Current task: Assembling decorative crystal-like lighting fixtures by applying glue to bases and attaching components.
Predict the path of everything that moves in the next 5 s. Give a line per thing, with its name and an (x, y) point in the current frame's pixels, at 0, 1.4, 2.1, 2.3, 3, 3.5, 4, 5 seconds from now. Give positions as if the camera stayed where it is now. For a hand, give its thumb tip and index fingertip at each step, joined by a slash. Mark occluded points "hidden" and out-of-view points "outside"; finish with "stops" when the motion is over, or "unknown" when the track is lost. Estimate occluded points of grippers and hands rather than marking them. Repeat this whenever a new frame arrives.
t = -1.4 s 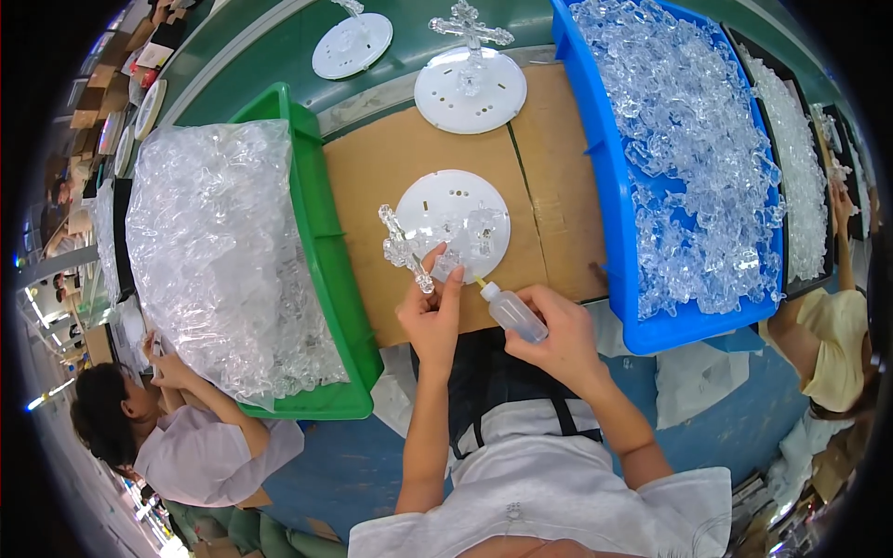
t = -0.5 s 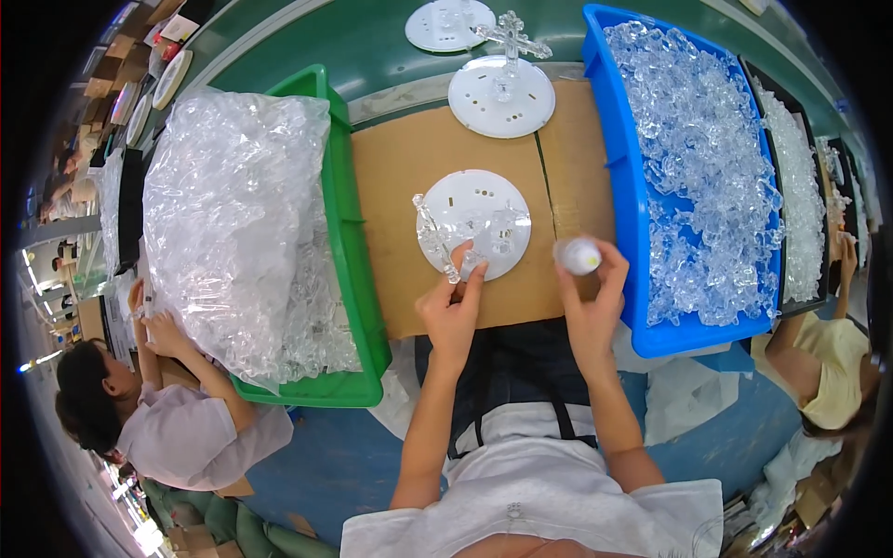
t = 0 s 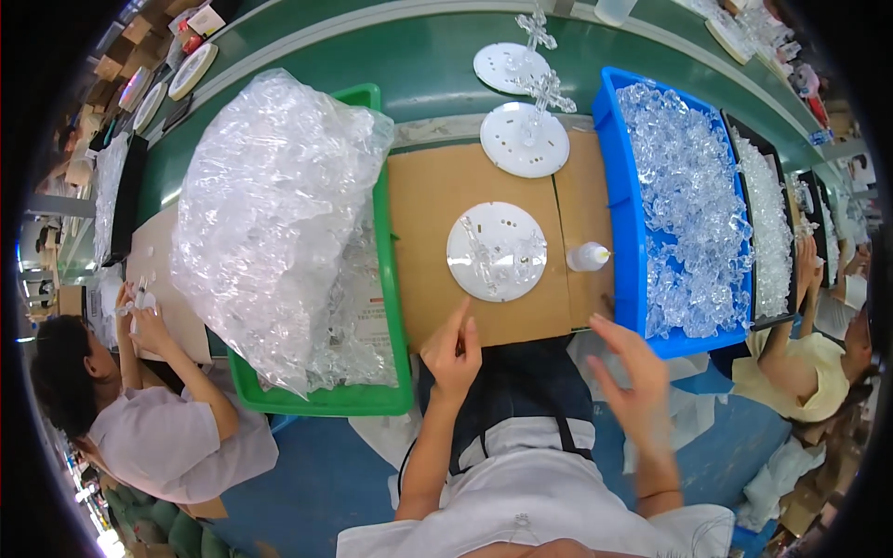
white round base with clear cross: (511, 67) (591, 80) (461, 250) (461, 225) (462, 246) (486, 255) (488, 262) (457, 258)
clear crystal figurine: hidden hidden hidden hidden (489, 256) (530, 253) (519, 280) (436, 277)
left hand: (470, 315)/(466, 295) (475, 312)/(473, 298) (482, 332)/(477, 319) (483, 336)/(479, 321) (458, 266)/(425, 235) (482, 280)/(460, 255) (501, 305)/(488, 282) (456, 348)/(455, 328)
right hand: (596, 357)/(596, 320) (627, 57)/(628, 34) (488, 221)/(470, 202) (405, 294)/(394, 281) (500, 244)/(498, 231) (537, 250)/(532, 239) (526, 282)/(527, 262) (639, 243)/(640, 225)

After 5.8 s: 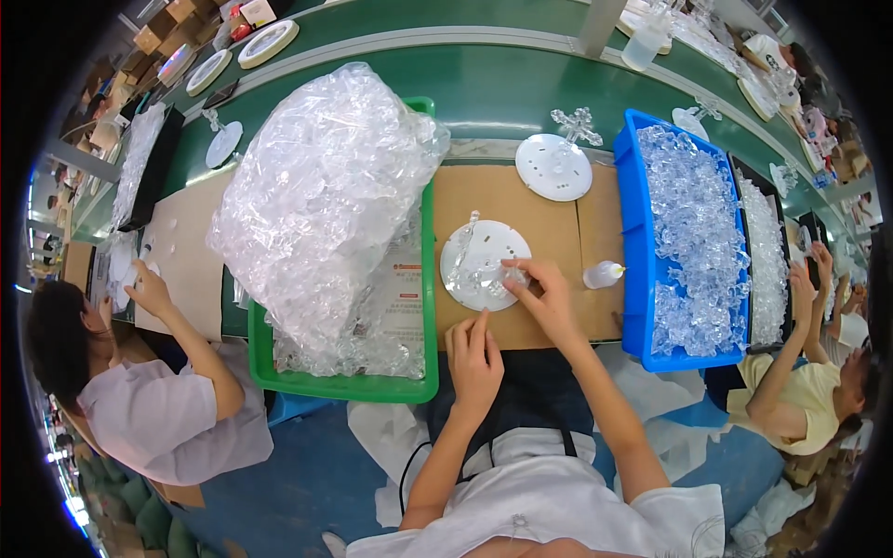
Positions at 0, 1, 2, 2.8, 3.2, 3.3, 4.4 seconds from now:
small glue bottle with yellow nozzle: (603, 275) (601, 275) (559, 331) (561, 335) (580, 341) (574, 343) (553, 337)
white round base with clear cross: (486, 265) (487, 264) (516, 265) (517, 265) (526, 258) stops
clear crystal figurine: (467, 283) (471, 277) (502, 278) (503, 278) (518, 276) stops
small clear crystal ornament: (513, 276) (504, 283) (531, 282) (531, 281) (548, 267) stops
left hand: (487, 335)/(485, 311) (496, 310)/(491, 290) (521, 306)/(513, 289) (521, 306)/(513, 290) (533, 314)/(530, 282) (533, 318)/(532, 285) (518, 295)/(504, 267)
right hand: (513, 285)/(513, 265) (586, 288)/(618, 269) (550, 348)/(561, 330) (552, 350)/(563, 330) (567, 356)/(581, 339) (563, 358)/(577, 340) (544, 356)/(556, 333)

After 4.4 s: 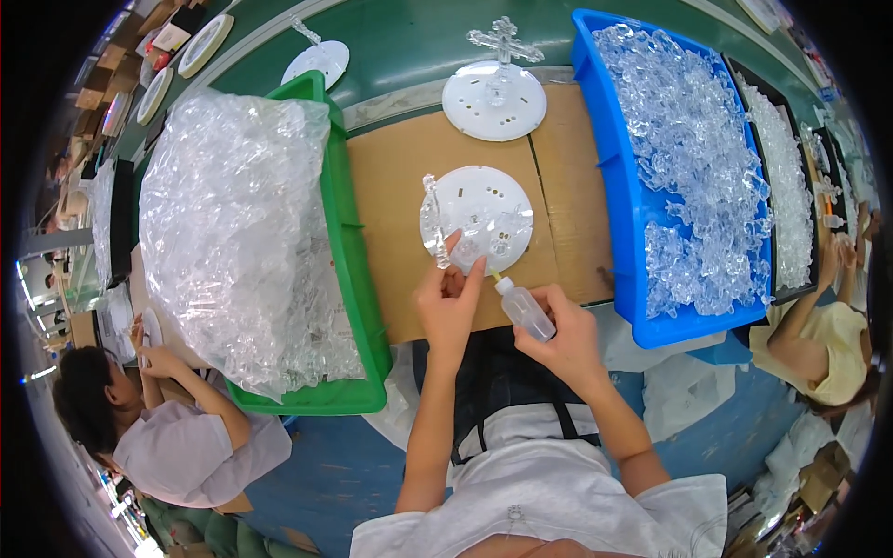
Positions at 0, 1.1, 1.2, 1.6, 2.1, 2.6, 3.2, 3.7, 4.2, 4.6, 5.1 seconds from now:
small glue bottle with yellow nozzle: (525, 310) (541, 313) (541, 312) (581, 230) (583, 241) (560, 282) (582, 260) (585, 247) (575, 254) stops
white round base with clear cross: (477, 220) (473, 222) (473, 222) (472, 222) (473, 223) (472, 223) (473, 222) (474, 222) (466, 223) (396, 161) outside
small clear crystal ornament: (511, 227) (500, 230) (500, 230) (498, 233) (490, 239) (486, 238) (492, 240) (494, 241) (474, 247) hidden hidden
left hand: (480, 262)/(456, 231) (476, 268)/(454, 236) (478, 266)/(456, 234) (481, 262)/(455, 230) (489, 258)/(464, 235) (494, 259)/(462, 233) (491, 258)/(462, 236) (491, 257)/(462, 234) (465, 280)/(446, 260) (444, 276)/(432, 261) (436, 286)/(427, 269)
right hand: (521, 329)/(532, 299) (537, 333)/(547, 301) (536, 332)/(546, 301) (559, 247)/(595, 222) (560, 256)/(589, 232) (544, 303)/(572, 268) (562, 273)/(594, 247) (555, 262)/(594, 229) (579, 316)/(531, 283) (445, 99)/(443, 95) outside

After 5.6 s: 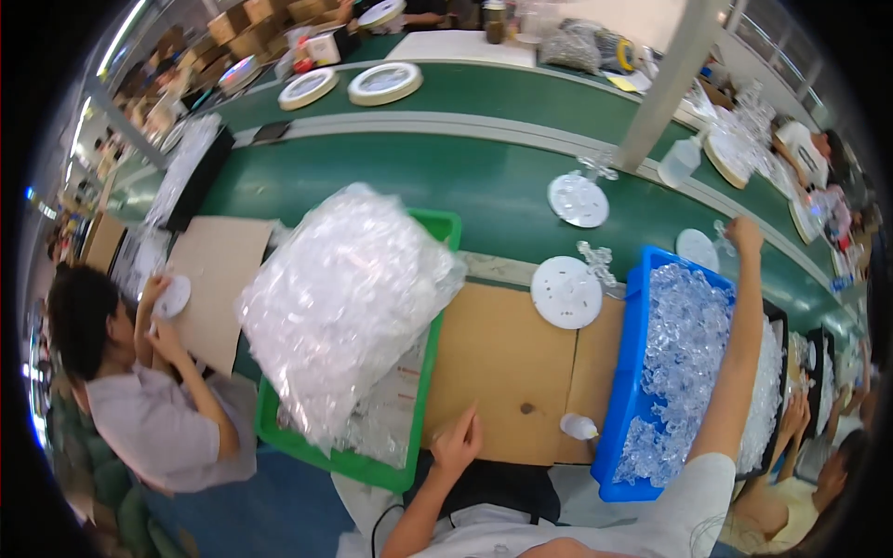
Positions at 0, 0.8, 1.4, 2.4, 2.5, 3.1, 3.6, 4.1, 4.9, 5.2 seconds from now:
white round base with clear cross: (698, 251) (483, 375) (483, 375) (497, 396) (496, 398) (497, 400) (492, 366) stops
clear crystal figurine: hidden hidden (526, 411) (518, 422) (513, 423) (515, 431) (471, 377) stops
left hand: (471, 415)/(473, 401) (389, 401)/(383, 393) (504, 434)/(499, 410) (488, 430)/(475, 401) (489, 436)/(477, 408) (492, 439)/(485, 417) (470, 450)/(449, 415) (472, 446)/(477, 430) (469, 436)/(458, 406) (486, 419)/(485, 398)
right hand: (732, 230)/(735, 227) (515, 341)/(504, 311) (520, 414)/(526, 389) (515, 424)/(529, 399) (511, 427)/(527, 403) (505, 435)/(528, 412) (473, 391)/(481, 370) (658, 332)/(680, 316) (508, 396)/(516, 381) (507, 395)/(510, 377)

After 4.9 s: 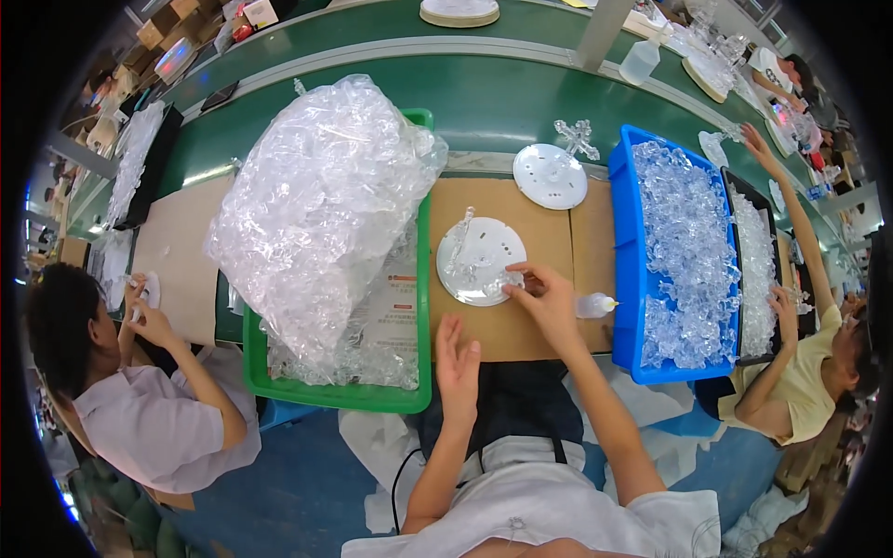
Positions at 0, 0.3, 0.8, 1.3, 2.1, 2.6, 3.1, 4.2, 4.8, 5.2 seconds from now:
small glue bottle with yellow nozzle: (596, 306) (596, 306) (593, 306) (536, 328) (535, 329) (560, 341) (554, 336) (551, 332) (551, 334) (600, 296)
white round base with clear cross: (481, 261) (480, 263) (482, 261) (481, 262) (484, 263) (508, 266) (508, 266) (506, 271) (503, 272) (499, 276)
clear crystal figurine: (465, 278) (465, 280) (464, 273) (461, 275) (463, 279) (496, 288) (496, 288) (486, 296) stops
small clear crystal ornament: (511, 280) (507, 278) (502, 276) (499, 279) (502, 278) (535, 270) (535, 270) (524, 282) stops
left hand: (478, 341)/(458, 311) (490, 321)/(485, 296) (489, 302)/(478, 277) (487, 302)/(476, 277) (485, 318)/(475, 293) (512, 341)/(523, 313) (489, 322)/(483, 301) (489, 305)/(474, 286) (493, 307)/(479, 285) (496, 309)/(485, 286)
right hand: (509, 290)/(514, 273) (508, 289)/(507, 269) (573, 321)/(605, 302) (525, 346)/(539, 321) (528, 346)/(540, 319) (548, 358)/(560, 333) (541, 351)/(554, 331) (539, 354)/(545, 331) (542, 354)/(546, 331) (576, 311)/(602, 289)

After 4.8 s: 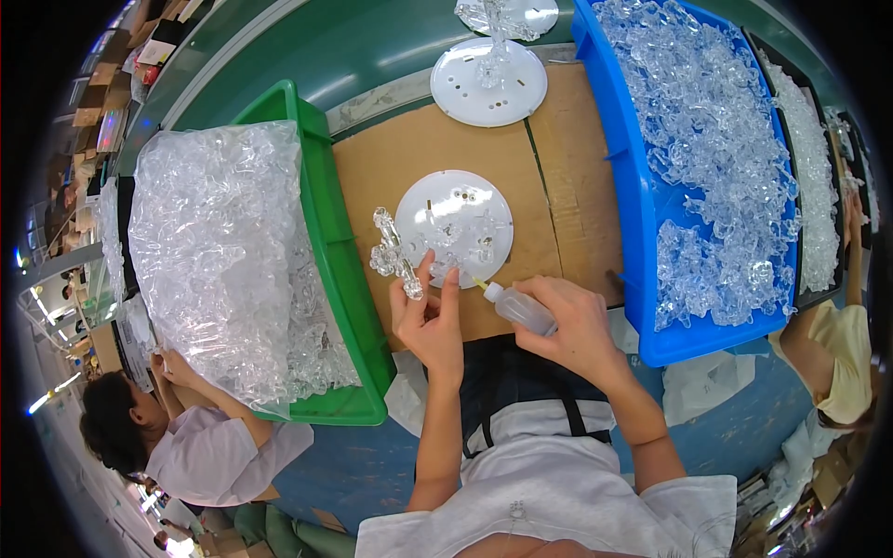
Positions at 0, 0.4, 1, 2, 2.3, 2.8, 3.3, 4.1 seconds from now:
small glue bottle with yellow nozzle: (520, 310) (584, 245) (571, 229) stops
white round base with clear cross: (453, 229) (455, 230) outside stops
white round base with clear cross: (508, 14) (508, 14) (508, 14) (645, 9) (657, 10) (453, 27) (382, 228) (382, 228)
left hand: (454, 274)/(428, 253) (460, 274)/(436, 252) (460, 291)/(436, 270) (434, 297)/(428, 283) (437, 301)/(429, 288) (466, 333)/(461, 317) (339, 336)/(334, 324) (327, 370)/(323, 363)
right hand: (524, 324)/(525, 294) (563, 260)/(595, 224) (582, 348)/(590, 294) outside (688, 6)/outside outside (424, 144)/(338, 119) (424, 377)/(391, 352)

